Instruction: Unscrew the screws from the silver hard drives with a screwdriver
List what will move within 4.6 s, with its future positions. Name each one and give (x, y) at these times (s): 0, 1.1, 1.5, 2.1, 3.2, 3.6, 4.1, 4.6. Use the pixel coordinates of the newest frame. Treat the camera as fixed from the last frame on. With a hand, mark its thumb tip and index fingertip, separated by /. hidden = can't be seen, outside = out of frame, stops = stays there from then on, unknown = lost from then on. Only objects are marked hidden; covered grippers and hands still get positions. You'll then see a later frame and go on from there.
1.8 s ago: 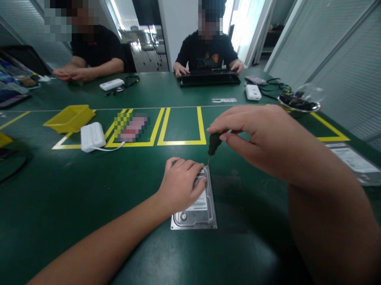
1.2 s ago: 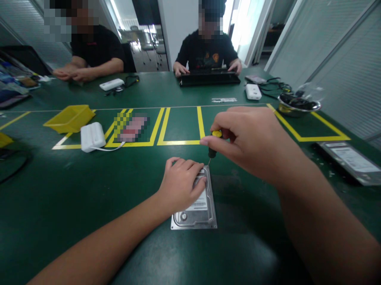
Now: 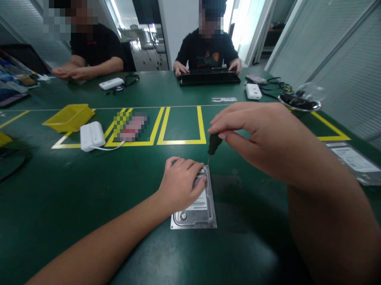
black and yellow screwdriver: (213, 144) (215, 143) (213, 147) (210, 148) hidden (258, 152) (247, 160) (247, 161)
left hand: (205, 177)/(206, 167) (205, 176)/(206, 167) (205, 177)/(206, 167) (205, 177)/(206, 168) (205, 185)/(205, 170) (206, 202)/(205, 171) (206, 199)/(198, 169) (210, 193)/(202, 166)
right hand: (225, 131)/(212, 138) (231, 130)/(216, 140) (214, 136)/(214, 136) (202, 130)/(221, 128) unknown

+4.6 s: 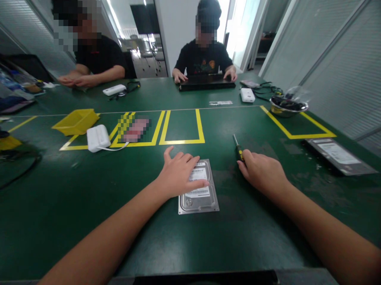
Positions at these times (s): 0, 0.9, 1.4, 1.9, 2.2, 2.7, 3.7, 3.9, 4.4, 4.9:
left hand: (208, 181)/(201, 160) (211, 180)/(200, 157) (210, 179)/(199, 158) (209, 179)/(202, 159) (209, 179)/(202, 158) (209, 180)/(202, 158) (195, 168)/(197, 157) (196, 170)/(200, 165) (194, 172)/(202, 172) (198, 168)/(198, 169)
right hand: (241, 162)/(245, 160) (260, 160)/(265, 163) unknown

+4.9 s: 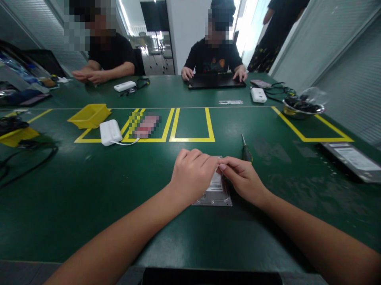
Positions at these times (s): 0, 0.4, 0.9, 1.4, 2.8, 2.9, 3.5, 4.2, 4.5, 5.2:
left hand: (217, 165)/(215, 167) (197, 154)/(198, 158) (193, 157)/(194, 160) (194, 160)/(195, 162) (195, 165)/(196, 167) (196, 167)/(197, 169) (194, 176)/(197, 179) (195, 179)/(197, 182) (195, 179)/(198, 181) (198, 181)/(196, 179)
right hand: (219, 166)/(214, 169) (213, 182)/(208, 179) (212, 185)/(207, 183) (213, 187)/(207, 184) (217, 189)/(210, 186) stops

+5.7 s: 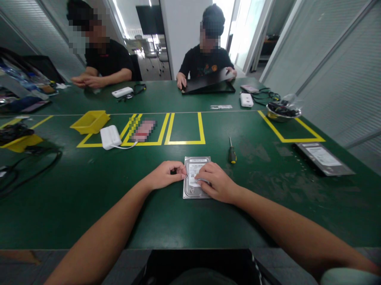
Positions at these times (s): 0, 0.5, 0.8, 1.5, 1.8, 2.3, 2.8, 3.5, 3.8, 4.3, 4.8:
black and yellow screwdriver: (232, 153) (232, 153) (232, 153) (229, 144) (229, 144) (229, 137) (209, 136) (188, 153) (183, 154) (182, 156) (180, 157)
right hand: (200, 182)/(196, 181) (220, 156)/(223, 150) (222, 155)/(227, 151) (224, 156)/(229, 153) (227, 155)/(228, 153) (227, 138)/(226, 136) (208, 138)/(207, 134) (188, 145)/(194, 143) (182, 148)/(188, 146) (180, 151)/(185, 147) (181, 153)/(179, 149)

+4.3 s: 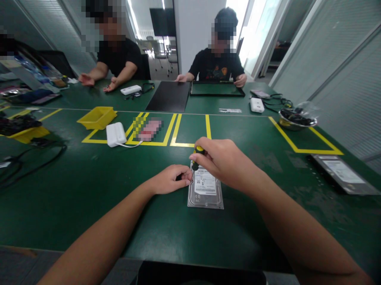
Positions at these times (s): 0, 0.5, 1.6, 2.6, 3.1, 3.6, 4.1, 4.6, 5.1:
right hand: (192, 157)/(196, 152) (193, 160)/(191, 154) (198, 162)/(192, 159) (201, 159)/(189, 158) (199, 160)/(189, 157) (198, 163)/(192, 163) (194, 161)/(194, 157) (195, 157)/(194, 154) (202, 160)/(193, 159)

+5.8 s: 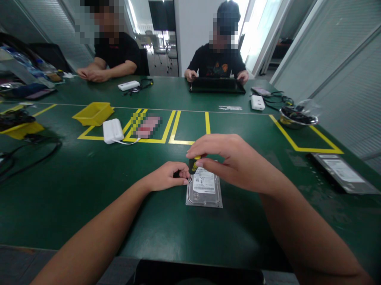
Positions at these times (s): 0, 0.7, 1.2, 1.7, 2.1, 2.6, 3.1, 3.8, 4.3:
right hand: (201, 161)/(189, 161) (197, 162)/(184, 158) (202, 157)/(184, 158) (205, 158)/(182, 157) (200, 160)/(184, 156) (191, 161)/(193, 157) (182, 160)/(203, 156) (187, 155)/(195, 156) (202, 156)/(184, 158)

